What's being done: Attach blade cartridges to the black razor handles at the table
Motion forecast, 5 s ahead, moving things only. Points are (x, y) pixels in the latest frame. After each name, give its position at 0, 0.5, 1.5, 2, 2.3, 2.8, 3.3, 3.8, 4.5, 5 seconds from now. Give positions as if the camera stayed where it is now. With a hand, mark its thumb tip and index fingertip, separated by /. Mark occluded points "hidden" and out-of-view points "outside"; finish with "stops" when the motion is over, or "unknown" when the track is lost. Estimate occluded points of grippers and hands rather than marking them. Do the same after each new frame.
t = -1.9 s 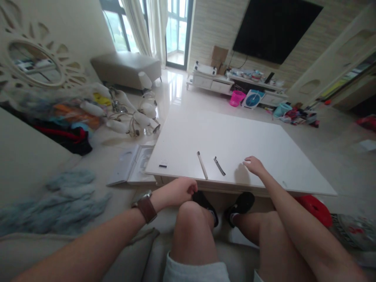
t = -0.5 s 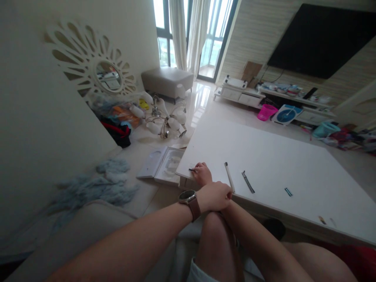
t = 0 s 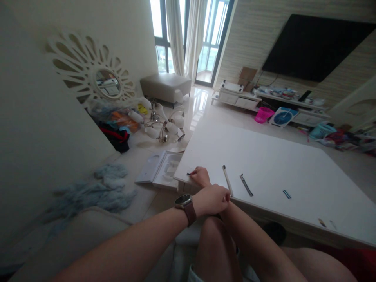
black and green blade cartridge: (189, 174) (192, 172) (241, 188) (252, 190) (253, 188) (258, 190) stops
left hand: (225, 201)/(229, 204) (226, 202)/(229, 203) (227, 192)/(228, 186) (235, 193)/(232, 194) stops
right hand: (192, 175)/(190, 174) (194, 173)/(192, 173) (234, 191)/(231, 191) (236, 193)/(234, 193) (239, 192)/(236, 193) (241, 193)/(239, 193) (241, 193)/(241, 195) stops

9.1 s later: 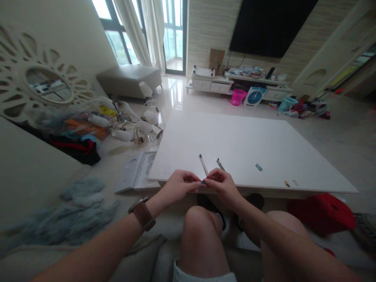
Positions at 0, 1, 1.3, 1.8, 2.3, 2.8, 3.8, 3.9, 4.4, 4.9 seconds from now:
left hand: (204, 184)/(202, 185) (202, 184)/(203, 184) (202, 183)/(203, 183) (203, 185)/(204, 186) (201, 183)/(202, 184) (201, 183)/(201, 185) (202, 186)/(204, 186) (203, 185)/(204, 187) (202, 187)/(203, 188) (194, 174)/(193, 185)

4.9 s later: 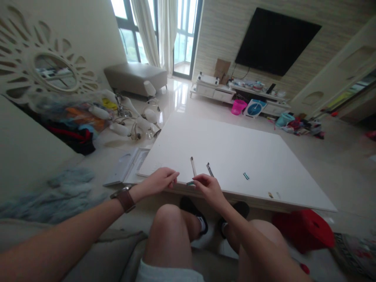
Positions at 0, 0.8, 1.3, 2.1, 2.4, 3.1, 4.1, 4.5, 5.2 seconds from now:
black and green blade cartridge: (190, 183) hidden hidden (259, 265) (233, 205) (267, 180) (257, 171) (263, 170) (263, 169)
black razor handle: (210, 170) (210, 170) (210, 170) (210, 170) (211, 171) (248, 177) (246, 175) (248, 175) (257, 179)
right hand: (195, 180)/(194, 179) (238, 221)/(232, 220) outside (262, 264)/(262, 266) (233, 200)/(233, 203) (271, 174)/(266, 175) (258, 172)/(256, 167) (268, 168)/(265, 165) (268, 168)/(265, 169)

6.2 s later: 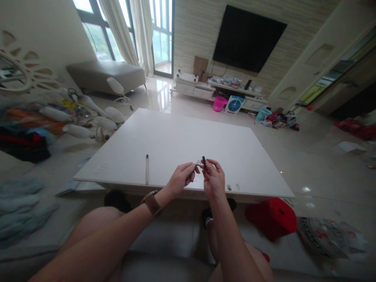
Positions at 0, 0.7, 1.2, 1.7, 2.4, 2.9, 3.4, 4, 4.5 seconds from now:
black razor handle: (192, 172) (185, 165) (185, 166) (192, 168) (197, 178) (195, 178) (196, 173) stops
left hand: (195, 164)/(199, 173) (197, 166)/(196, 162) (195, 165)/(193, 168) (196, 166)/(199, 170) (202, 170)/(204, 178) (200, 170)/(200, 177) stops
right hand: (206, 161)/(208, 161) (197, 165)/(199, 161) (200, 163)/(198, 166) (210, 163)/(210, 164) (209, 164)/(207, 162) (207, 165)/(205, 164) (205, 166)/(206, 170) (205, 168)/(207, 170) (206, 166)/(205, 167)

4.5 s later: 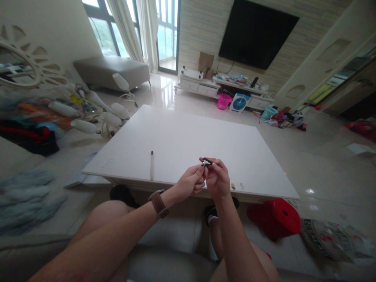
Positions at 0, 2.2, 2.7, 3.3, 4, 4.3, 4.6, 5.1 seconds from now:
black and green blade cartridge: (207, 161) (201, 157) (201, 157) (199, 155) (197, 153) stops
black razor handle: (203, 170) (198, 168) (198, 168) (198, 171) (194, 172) stops
left hand: (205, 166)/(205, 176) (198, 162)/(201, 169) (197, 162)/(201, 169) (199, 162)/(202, 169) (187, 153)/(192, 153) (191, 154)/(193, 154) stops
right hand: (212, 164)/(212, 165) (198, 162)/(191, 166) unknown

